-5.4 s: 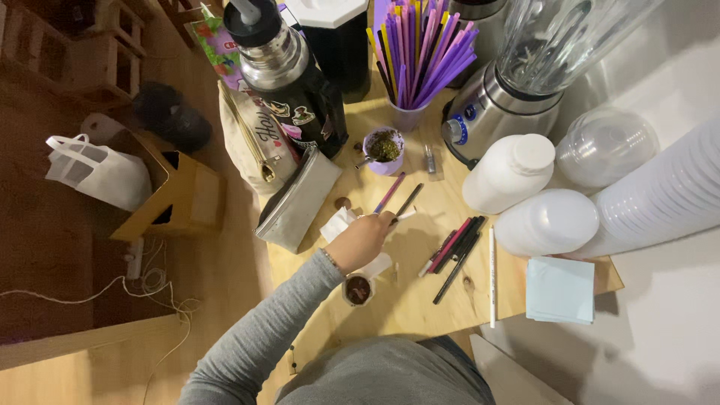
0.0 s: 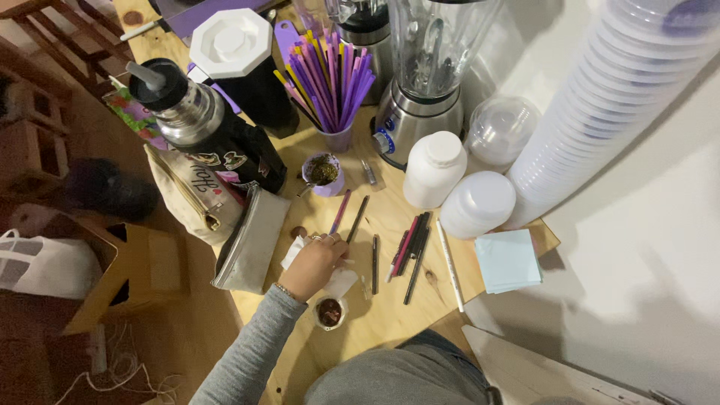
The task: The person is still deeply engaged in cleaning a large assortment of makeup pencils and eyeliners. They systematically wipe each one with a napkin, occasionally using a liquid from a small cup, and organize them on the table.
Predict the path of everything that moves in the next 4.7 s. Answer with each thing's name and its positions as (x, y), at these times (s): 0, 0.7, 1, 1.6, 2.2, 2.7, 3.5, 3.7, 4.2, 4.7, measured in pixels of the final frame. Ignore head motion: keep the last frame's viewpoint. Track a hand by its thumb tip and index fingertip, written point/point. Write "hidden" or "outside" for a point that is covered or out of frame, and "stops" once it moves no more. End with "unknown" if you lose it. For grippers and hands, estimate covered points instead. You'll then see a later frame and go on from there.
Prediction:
black makeup pencil: hidden hidden (522, 330) (529, 317) (573, 360) (485, 346) (409, 334) (416, 347) (394, 395) (421, 323)
white pencil cap: hidden hidden hidden hidden hidden (341, 307) (348, 320) (355, 330) (359, 353) (370, 324)
left hand: (345, 264)/(340, 260) (342, 268)/(338, 261) (333, 257)/(344, 253) (330, 257)/(333, 260) (327, 267)/(330, 263) (336, 308)/(341, 301) (336, 315)/(344, 311) (343, 324)/(350, 321) (358, 342)/(371, 328) (293, 318)/(304, 291)

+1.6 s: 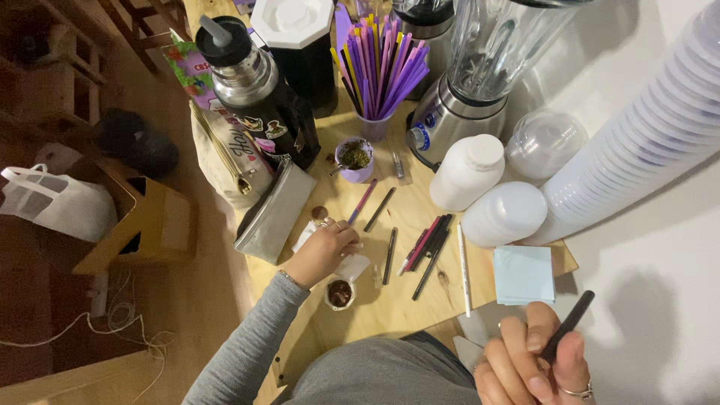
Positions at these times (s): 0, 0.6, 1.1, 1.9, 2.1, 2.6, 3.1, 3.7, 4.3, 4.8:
black makeup pencil: (566, 327) (614, 374) (514, 349) (428, 327) (431, 341) (402, 383) (437, 320) (421, 258) (388, 282) (386, 298)
white pencil cap: hidden hidden (363, 289) (365, 304) (370, 315) (371, 337) (385, 312) (380, 283) hidden hidden
white napkin: (333, 253) (333, 253) (333, 253) (333, 253) (333, 253) (333, 253) (333, 253) (328, 233) (353, 301) (371, 307)
left hand: (350, 243)/(352, 245) (348, 251)/(351, 248) (357, 290)/(364, 284) (355, 296)/(362, 295) (360, 307)/(367, 306) (371, 328)/(384, 316) (306, 294)/(321, 270) (311, 248)/(301, 253) (346, 315)/(356, 304) (360, 325)/(364, 326)
right hand: (575, 340)/(540, 353) (577, 397)/(554, 388) (487, 373)/(488, 347) (393, 328)/(386, 320) (392, 330)/(388, 324) (372, 351)/(373, 339) (397, 319)/(395, 313) (404, 267)/(398, 267) (377, 297)/(375, 286) (392, 296)/(407, 279)

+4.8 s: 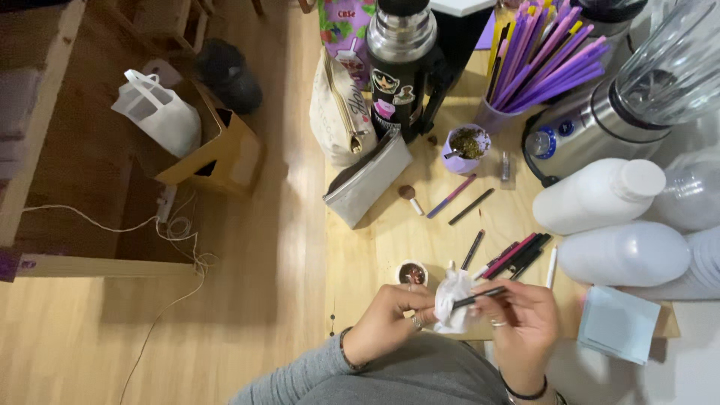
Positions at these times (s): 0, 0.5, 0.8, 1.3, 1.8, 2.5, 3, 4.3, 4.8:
black makeup pencil: (477, 297) (436, 279) (415, 291) (427, 294) (501, 284) hidden hidden hidden hidden
white pencil cap: hidden hidden (420, 333) (437, 341) (446, 299) hidden hidden hidden hidden
white napkin: (453, 300) (436, 282) (413, 254) (387, 229) (401, 221) stops
dark brown makeup pencil: (472, 250) (472, 250) (472, 250) (472, 250) (472, 250) (472, 250) (472, 250) (464, 268) (454, 299)
small metal pencil sharpener: (449, 268) (449, 268) (449, 268) (449, 268) (449, 268) (449, 268) (449, 268) hidden (423, 299)
left hand: (443, 314)/(444, 316) (425, 286)/(429, 289) (410, 264)/(412, 246) (388, 242)/(390, 239) (431, 304)/(433, 294) (343, 208)/(351, 208) (337, 183)/(335, 186) (375, 287)/(388, 251) (417, 303)/(421, 292)
right hand: (483, 297)/(505, 286) (459, 299)/(456, 282) (435, 308)/(429, 308) (424, 309)/(408, 319) (471, 293)/(456, 292) (477, 282)/(468, 270) (492, 279)/(493, 277) (451, 278)/(465, 282) (437, 299)/(428, 298)

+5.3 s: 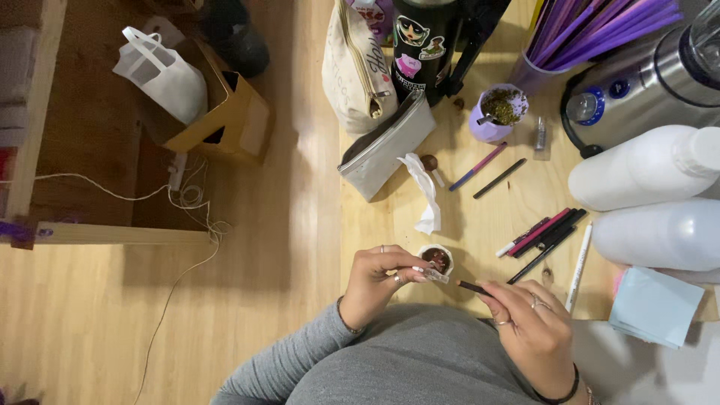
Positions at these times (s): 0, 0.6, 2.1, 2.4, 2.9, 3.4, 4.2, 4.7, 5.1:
dark brown makeup pencil: (479, 290) (462, 288) (463, 280) (462, 277) (459, 281) (464, 276) (458, 270) (457, 282) (477, 298)
left hand: (427, 275)/(428, 266) (432, 284)/(432, 272) (417, 272)/(449, 268) (445, 272)/(437, 279) (429, 271)/(442, 277) (451, 278)/(446, 282) (444, 274)/(445, 278) (435, 269)/(443, 273) (437, 259)/(432, 264)
right hand: (485, 294)/(484, 282) (478, 297)/(477, 285) (480, 297)/(472, 282) (461, 292)/(471, 272) (464, 285)/(470, 303) (474, 291)/(469, 291) (464, 283)/(464, 275) (454, 280)/(466, 304) (470, 289)/(478, 314)

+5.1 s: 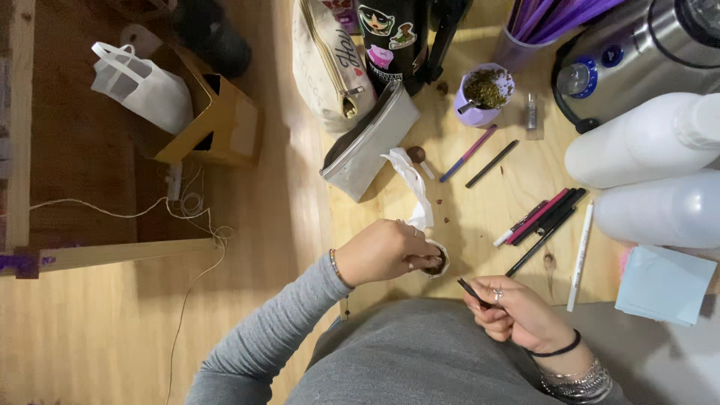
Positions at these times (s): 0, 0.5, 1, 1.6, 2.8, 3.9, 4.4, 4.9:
white napkin: (413, 187) (413, 187) (413, 187) (413, 187) (413, 187) (413, 187) (400, 173) (398, 176)
dark brown makeup pencil: (476, 296) (481, 266) (475, 262) hidden (462, 265) (488, 277) (473, 252) (449, 194)
small metal pencil sharpener: (437, 266) (436, 261) (434, 256) hidden (420, 271) hidden (404, 224) (391, 231)
left hand: (432, 258)/(427, 264) (443, 270)/(435, 262) (435, 274)/(436, 263) (435, 261)/(425, 254) (427, 276)/(421, 264) (419, 270)/(413, 262) (417, 231)/(414, 214) (405, 240)/(397, 239)
right hand: (470, 282)/(480, 307) (478, 266)/(470, 272) (475, 265)/(472, 257) (499, 270)/(509, 260) (442, 265)/(444, 261) (470, 277)/(478, 274) (450, 247)/(447, 241) (439, 202)/(446, 194)

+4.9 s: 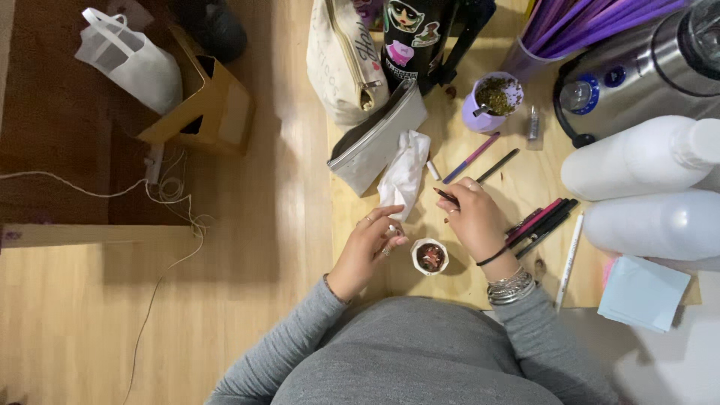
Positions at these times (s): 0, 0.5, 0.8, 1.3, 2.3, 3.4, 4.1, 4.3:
dark brown makeup pencil: (449, 197) (453, 246) (460, 218) (466, 231) (469, 255) (464, 259) stops
small metal pencil sharpener: (395, 228) (410, 256) (416, 260) (416, 266) (432, 266) (431, 257) (426, 255) (422, 254)
left hand: (408, 238)/(400, 236) (419, 261)/(417, 252) (420, 267)/(419, 255) (426, 276)/(424, 262) (439, 279)/(432, 266) (437, 269)/(431, 250) (430, 265)/(430, 240) (427, 265)/(426, 240)
right hand: (439, 204)/(446, 197) (435, 254)/(439, 252) (447, 226)/(451, 217) (449, 233)/(455, 228) (436, 262)/(442, 262) (437, 254)/(442, 257) (436, 262)/(442, 258) (443, 262)/(445, 257)

